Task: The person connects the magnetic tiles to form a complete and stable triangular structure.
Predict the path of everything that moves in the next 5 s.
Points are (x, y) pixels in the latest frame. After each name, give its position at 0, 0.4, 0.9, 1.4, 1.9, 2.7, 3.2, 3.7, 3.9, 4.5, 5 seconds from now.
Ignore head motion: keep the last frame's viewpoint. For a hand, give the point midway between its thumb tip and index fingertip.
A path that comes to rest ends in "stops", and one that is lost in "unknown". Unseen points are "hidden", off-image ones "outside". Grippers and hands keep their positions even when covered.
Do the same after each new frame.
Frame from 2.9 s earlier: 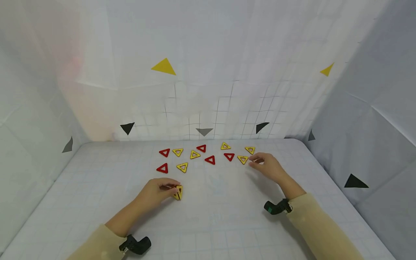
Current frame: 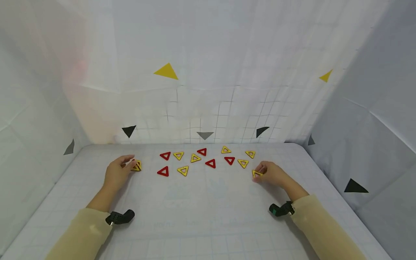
yellow triangular magnetic tile: (257, 174) (255, 177) (252, 180) (251, 182) (249, 184) (243, 189) (238, 192) (233, 195) (231, 196) (222, 199) (215, 200)
red triangular magnetic tile: (164, 172) (164, 172) (164, 172) (164, 171) (164, 173) (169, 185) (176, 192) (182, 195) (185, 197) (192, 199) (197, 200)
left hand: (138, 159) (147, 161) (166, 170) (171, 170) (171, 174) (177, 187) (182, 194) (188, 198) (191, 199) (197, 201) (202, 202)
right hand: (259, 177) (256, 180) (254, 183) (254, 184) (252, 186) (246, 190) (241, 193) (236, 197) (235, 198) (227, 201) (219, 202)

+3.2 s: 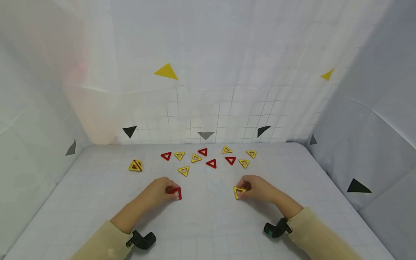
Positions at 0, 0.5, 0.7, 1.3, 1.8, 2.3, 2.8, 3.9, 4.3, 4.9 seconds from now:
yellow triangular magnetic tile: (239, 192) (233, 195) (232, 196) (223, 199) (216, 201) stops
red triangular magnetic tile: (177, 192) (183, 195) (185, 197) (192, 199) (197, 201) (202, 202) (203, 201) (204, 200) stops
left hand: (182, 194) (188, 198) (191, 200) (198, 201) (202, 202) (207, 203) (207, 203) (208, 201) (207, 201) (197, 193)
right hand: (242, 194) (237, 197) (235, 198) (227, 201) (220, 202) stops

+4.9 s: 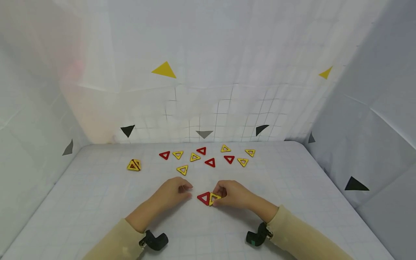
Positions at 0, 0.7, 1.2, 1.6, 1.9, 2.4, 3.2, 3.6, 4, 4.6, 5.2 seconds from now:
red triangular magnetic tile: (165, 155) (165, 155) (165, 155) (165, 155) (165, 155) (165, 155) (166, 160) (167, 167) (169, 172) (176, 184) (182, 191)
left hand: (196, 192) (179, 171) (171, 158) (171, 154) (171, 155) (171, 155) (172, 161) (173, 168) (176, 174) (185, 187) (190, 195)

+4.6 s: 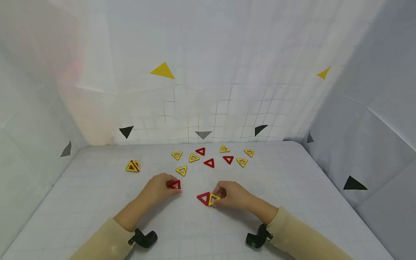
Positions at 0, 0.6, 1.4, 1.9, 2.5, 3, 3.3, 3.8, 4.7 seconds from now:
red triangular magnetic tile: (176, 185) (181, 192) (185, 199) (190, 201) (194, 200) (194, 200) (195, 200) (195, 198) (196, 196)
left hand: (184, 187) (189, 195) (191, 202) (196, 204) (199, 204) (200, 203) (200, 202) (200, 202) (202, 199)

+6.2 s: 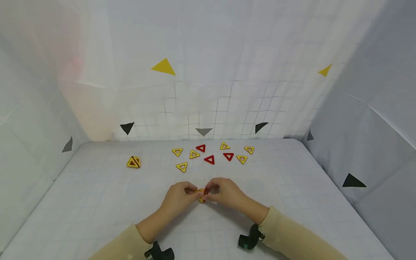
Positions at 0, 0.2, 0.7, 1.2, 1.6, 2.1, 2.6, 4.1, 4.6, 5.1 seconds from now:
red triangular magnetic tile: (210, 160) (210, 160) (210, 160) (210, 160) (210, 160) (210, 160) (210, 160) (214, 169) (217, 180) (218, 187)
right hand: (209, 196) (209, 196) (212, 194) (213, 196) (213, 194) (219, 180) (220, 166) (217, 171) (219, 182) (221, 189)

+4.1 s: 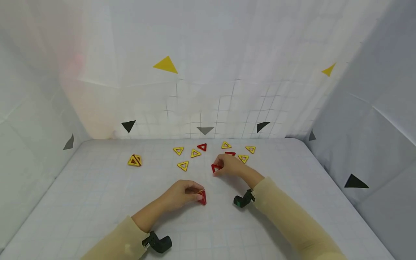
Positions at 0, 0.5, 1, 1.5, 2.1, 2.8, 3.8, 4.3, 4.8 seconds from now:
red triangular magnetic tile: (215, 168) (218, 179) (220, 186) (216, 191) (212, 194) (210, 195) (206, 195) stops
right hand: (218, 171) (220, 181) (222, 189) (219, 194) (214, 197) (213, 196) stops

